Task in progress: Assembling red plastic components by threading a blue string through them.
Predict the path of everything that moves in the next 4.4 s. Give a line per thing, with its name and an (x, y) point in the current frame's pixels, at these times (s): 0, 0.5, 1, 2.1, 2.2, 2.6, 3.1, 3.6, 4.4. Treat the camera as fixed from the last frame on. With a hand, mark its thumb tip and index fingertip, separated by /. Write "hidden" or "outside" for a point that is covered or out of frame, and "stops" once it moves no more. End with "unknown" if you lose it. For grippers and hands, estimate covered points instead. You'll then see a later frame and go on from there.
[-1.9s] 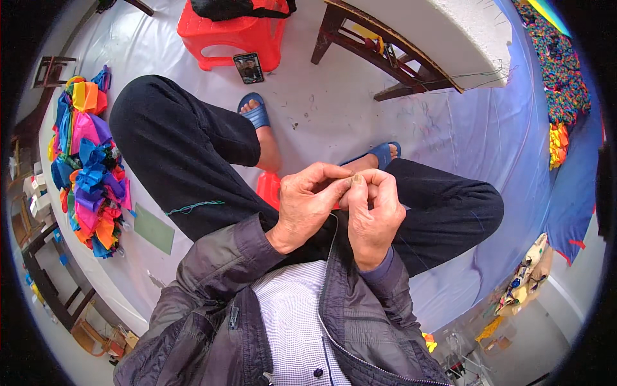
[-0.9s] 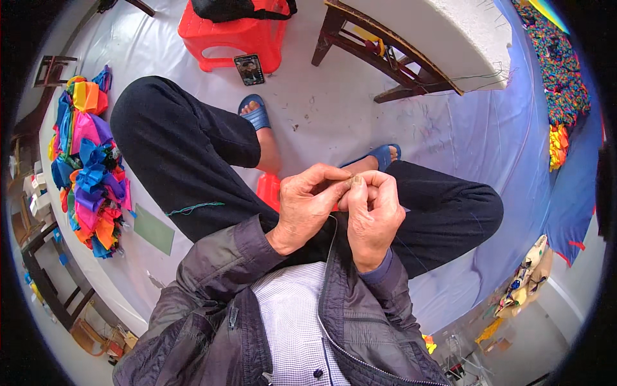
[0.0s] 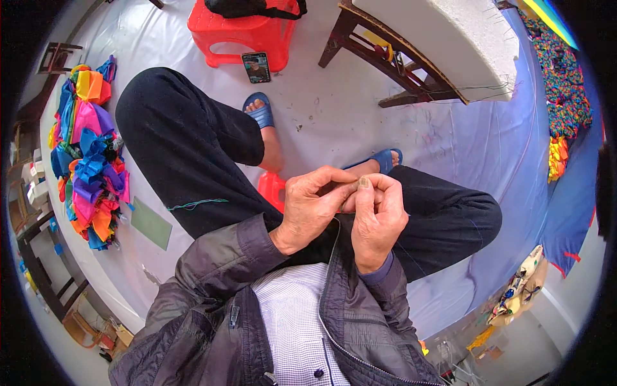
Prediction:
blue thread: hidden hidden (358, 186) (382, 206) (392, 211) (431, 236) (418, 231) (405, 253) (443, 240)
left hand: (350, 185)/(352, 178) (350, 184)/(351, 178) (348, 184)/(348, 178) (352, 204)/(355, 200) (354, 208)/(358, 204) (376, 241)/(383, 237) (372, 240)/(379, 236) (371, 241)/(376, 238) (437, 297)/(442, 295)
right hand: (361, 180)/(364, 180) (363, 178)/(364, 177) (358, 181)/(364, 176) (423, 201)/(422, 201) (433, 207)/(433, 207) (476, 224)/(480, 225) (469, 223)/(472, 224) (471, 222)/(471, 223) (497, 244)/(494, 244)

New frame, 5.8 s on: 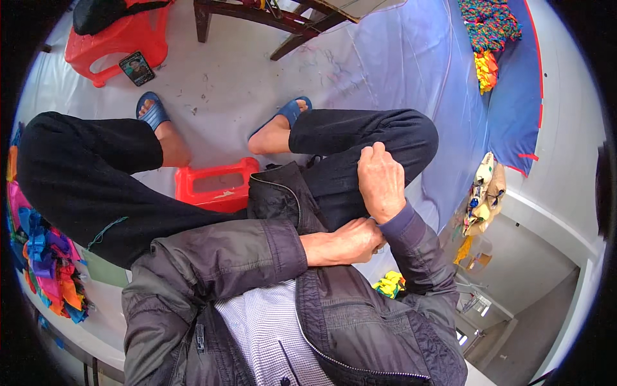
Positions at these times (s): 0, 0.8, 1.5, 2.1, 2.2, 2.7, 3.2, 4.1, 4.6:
blue thread: hidden (375, 195) (387, 198) (409, 204) (425, 196) (412, 158) (396, 143) (364, 115) (297, 120)
left hand: (372, 244)/(375, 243) (368, 243)/(370, 242) (365, 243)/(366, 242) (365, 242)/(366, 240) (359, 234)/(360, 231) (317, 173)/(320, 157) (286, 149)/(289, 141) (237, 124)/(237, 119) (248, 117)/(253, 72)
right hand: (365, 162)/(368, 161) (378, 150)/(380, 156) (403, 146)/(396, 155) (476, 143)/(461, 143) (503, 150)/(491, 147) (541, 164)/(539, 164) (559, 162)/(557, 170) (562, 159)/(561, 156) (358, 84)/(342, 88)

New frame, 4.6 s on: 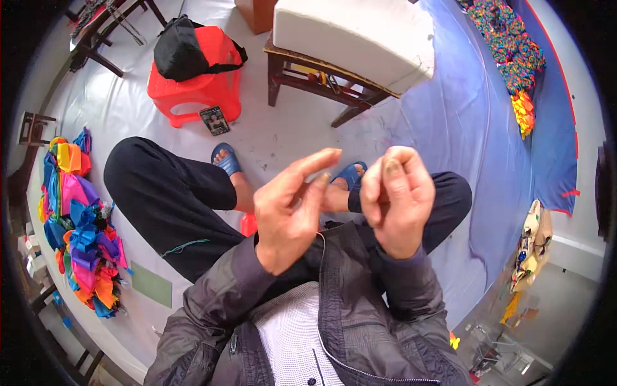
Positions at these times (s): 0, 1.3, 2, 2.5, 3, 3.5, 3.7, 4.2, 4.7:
blue thread: (355, 183) (339, 169) (326, 174) (328, 179) (327, 184) (331, 183) (329, 181) (340, 186) (343, 198)
left hand: (320, 179)/(324, 146) (329, 177)/(329, 164) (313, 172)/(317, 170) (319, 179)/(322, 179) (320, 186)/(323, 186) (323, 190)/(326, 187) (323, 188)/(324, 185) (333, 193)/(335, 182) (334, 200)/(336, 190)
right hand: (394, 158)/(384, 161) (351, 162)/(347, 161) (373, 167)/(364, 159) (413, 314)/(393, 330) (344, 192)/(332, 166) (339, 193)/(340, 178) (338, 182)/(337, 176) (352, 186)/(352, 182) (346, 206)/(345, 205)

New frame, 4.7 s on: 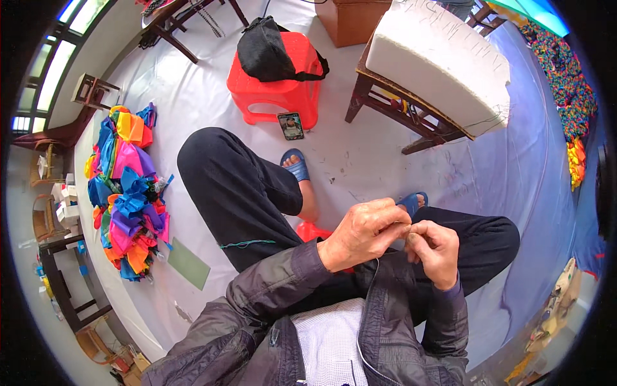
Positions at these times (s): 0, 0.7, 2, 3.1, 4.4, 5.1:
blue thread: (410, 229) (411, 225) (404, 240) (401, 239) (396, 232) (406, 228)
left hand: (402, 229)/(406, 220) (401, 233)/(408, 225) (398, 241)/(405, 233) (390, 240)/(396, 234) (378, 234)/(382, 228) (401, 239)/(413, 214)
right hand: (410, 236)/(409, 235) (417, 223)/(415, 216) (404, 243)/(414, 245) (401, 244)/(414, 245) (418, 236)/(421, 236) (420, 232)/(425, 232)

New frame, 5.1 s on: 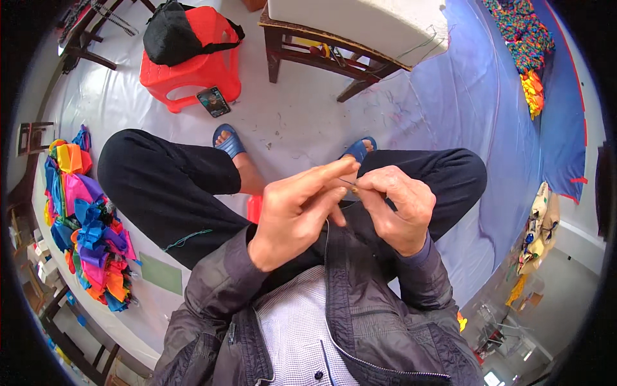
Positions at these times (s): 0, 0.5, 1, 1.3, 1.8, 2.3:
blue thread: (342, 182) (337, 183) (296, 156) stops
small thread snips: (337, 57) (337, 57) (337, 57) (342, 56) (342, 56) (332, 136)
left hand: (339, 197)/(346, 165) (330, 187)/(328, 183) (291, 159)/(293, 160) (293, 153)/(298, 155) (290, 154)/(299, 156) (290, 157)/(297, 159)
right hand: (362, 183)/(366, 182) (348, 179)/(349, 175) (342, 73)/(342, 67) (343, 63)/(349, 59) (342, 62)/(344, 57) (337, 152)/(323, 138)

